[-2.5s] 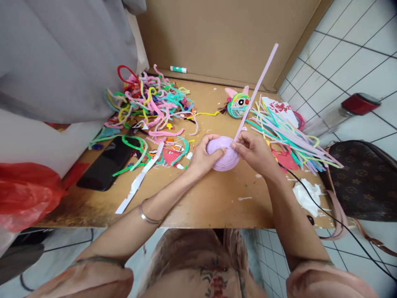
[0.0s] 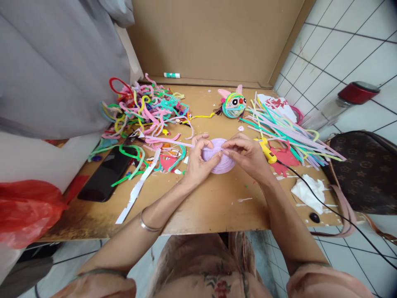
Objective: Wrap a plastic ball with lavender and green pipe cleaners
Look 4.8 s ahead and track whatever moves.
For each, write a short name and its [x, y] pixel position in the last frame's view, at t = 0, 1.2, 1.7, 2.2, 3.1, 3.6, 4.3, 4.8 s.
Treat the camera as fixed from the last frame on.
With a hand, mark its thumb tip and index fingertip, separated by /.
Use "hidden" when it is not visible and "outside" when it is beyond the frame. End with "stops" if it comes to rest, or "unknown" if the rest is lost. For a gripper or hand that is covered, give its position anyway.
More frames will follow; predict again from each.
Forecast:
lavender pipe cleaner: [180, 144] [162, 148] [162, 161] [161, 153] [218, 121] [231, 108] [271, 100] [249, 97]
left hand: [221, 153]/[213, 151] [218, 154]/[216, 154] [217, 154]/[216, 151] [221, 155]/[213, 146] [216, 148]/[211, 144] [219, 150]/[210, 143] [222, 150]/[214, 141] [224, 149]/[222, 141]
right hand: [221, 150]/[221, 151] [225, 150]/[222, 151] [224, 150]/[222, 152] [225, 150]/[223, 151] [223, 153]/[221, 157] [230, 148]/[229, 147] [220, 147]/[227, 148] [224, 148]/[229, 149]

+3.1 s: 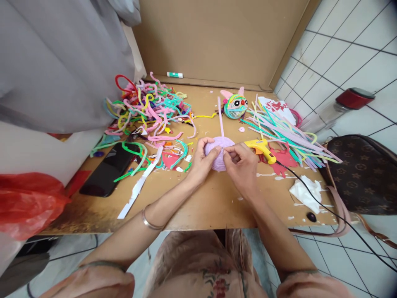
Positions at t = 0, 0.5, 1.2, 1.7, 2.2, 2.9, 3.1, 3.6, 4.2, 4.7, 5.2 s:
lavender pipe cleaner: [221, 121] [234, 108] [273, 102] [252, 99] [265, 121] [281, 98] [270, 102] [248, 88] [208, 119] [184, 136] [181, 137]
left hand: [219, 148]/[213, 144] [221, 149]/[212, 142] [224, 149]/[217, 140] [226, 148]/[224, 140] [221, 148]/[218, 135] [225, 147]/[223, 136] [227, 148]/[223, 137] [227, 149]/[223, 137] [225, 149]/[228, 138] [227, 150]/[225, 146] [229, 150]/[226, 149]
right hand: [226, 152]/[223, 156] [232, 148]/[231, 146] [223, 146]/[229, 147] [226, 147]/[231, 148] [228, 146]/[231, 149] [233, 144]/[234, 148] [230, 142]/[235, 148] [232, 147]/[233, 149] [231, 146]/[226, 145] [233, 147]/[229, 149] [234, 147]/[230, 149]

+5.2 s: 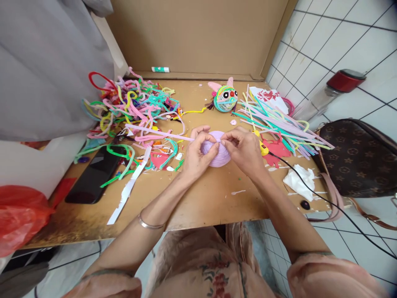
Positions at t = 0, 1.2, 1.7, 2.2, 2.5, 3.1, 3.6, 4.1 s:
lavender pipe cleaner: [166, 135] [159, 138] [172, 132] [170, 127] [173, 128] [167, 127] [171, 123] [176, 122]
red-handled scissors: [270, 139] [270, 139] [266, 141] [263, 143] [275, 138] [248, 193] [224, 172] [227, 168]
left hand: [218, 144]/[215, 143] [210, 141]/[207, 138] [211, 142]/[209, 135] [212, 142]/[210, 133] [213, 142]/[210, 132] [214, 143]/[210, 131] [215, 145]/[209, 131] [216, 147]/[211, 137]
right hand: [223, 141]/[220, 143] [258, 152]/[256, 153] unknown

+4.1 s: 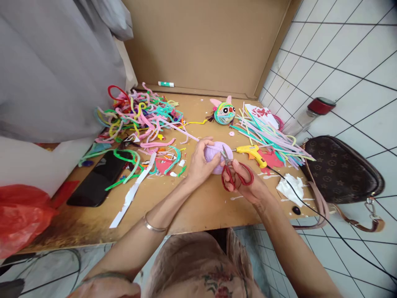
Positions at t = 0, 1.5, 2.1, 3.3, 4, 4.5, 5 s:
lavender pipe cleaner: [183, 132] [187, 149] [185, 151] [173, 144] [179, 128] stops
red-handled scissors: [233, 170] [249, 184] stops
right hand: [232, 159]/[227, 174] [251, 187]/[247, 180] [243, 170]/[240, 172] [223, 152]/[223, 155] [222, 154]/[222, 157] stops

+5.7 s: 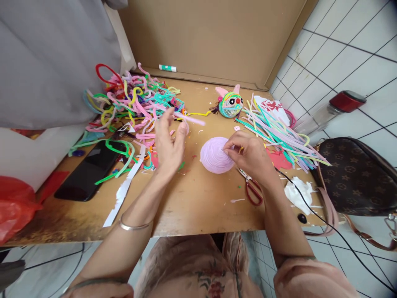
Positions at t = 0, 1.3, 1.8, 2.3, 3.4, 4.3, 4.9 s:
lavender pipe cleaner: [186, 118] [172, 136] stops
yellow hot glue gun: hidden [253, 148] [258, 147] [258, 135] [259, 136] [254, 135] [266, 154]
left hand: [187, 125]/[177, 111] [216, 148]/[211, 144] [215, 147]/[212, 145] [215, 154]/[212, 144] [221, 156]/[216, 144] stops
right hand: [228, 150]/[224, 154] [251, 146]/[257, 143] [257, 150]/[266, 148] [251, 142]/[266, 137] [260, 146]/[268, 137] [256, 146]/[263, 137] [260, 156]/[272, 162]

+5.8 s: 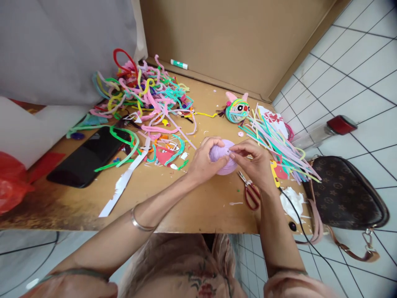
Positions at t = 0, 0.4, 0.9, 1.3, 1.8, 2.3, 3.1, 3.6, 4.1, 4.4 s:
left hand: [226, 157]/[223, 147] [224, 155]/[223, 149] [223, 156]/[223, 150] [225, 155]/[224, 150] [224, 156]/[223, 151] [224, 156]/[223, 150] [226, 155]/[224, 150] [224, 153]/[222, 148] [227, 153]/[222, 148] [221, 149]/[216, 138]
right hand: [229, 154]/[229, 152] [229, 155]/[227, 153] [232, 156]/[227, 159] [233, 157]/[224, 159] [229, 156]/[230, 155] [230, 154]/[228, 154] [232, 152]/[231, 155] [229, 153]/[230, 151] [229, 152]/[230, 151] [227, 132]/[235, 142]

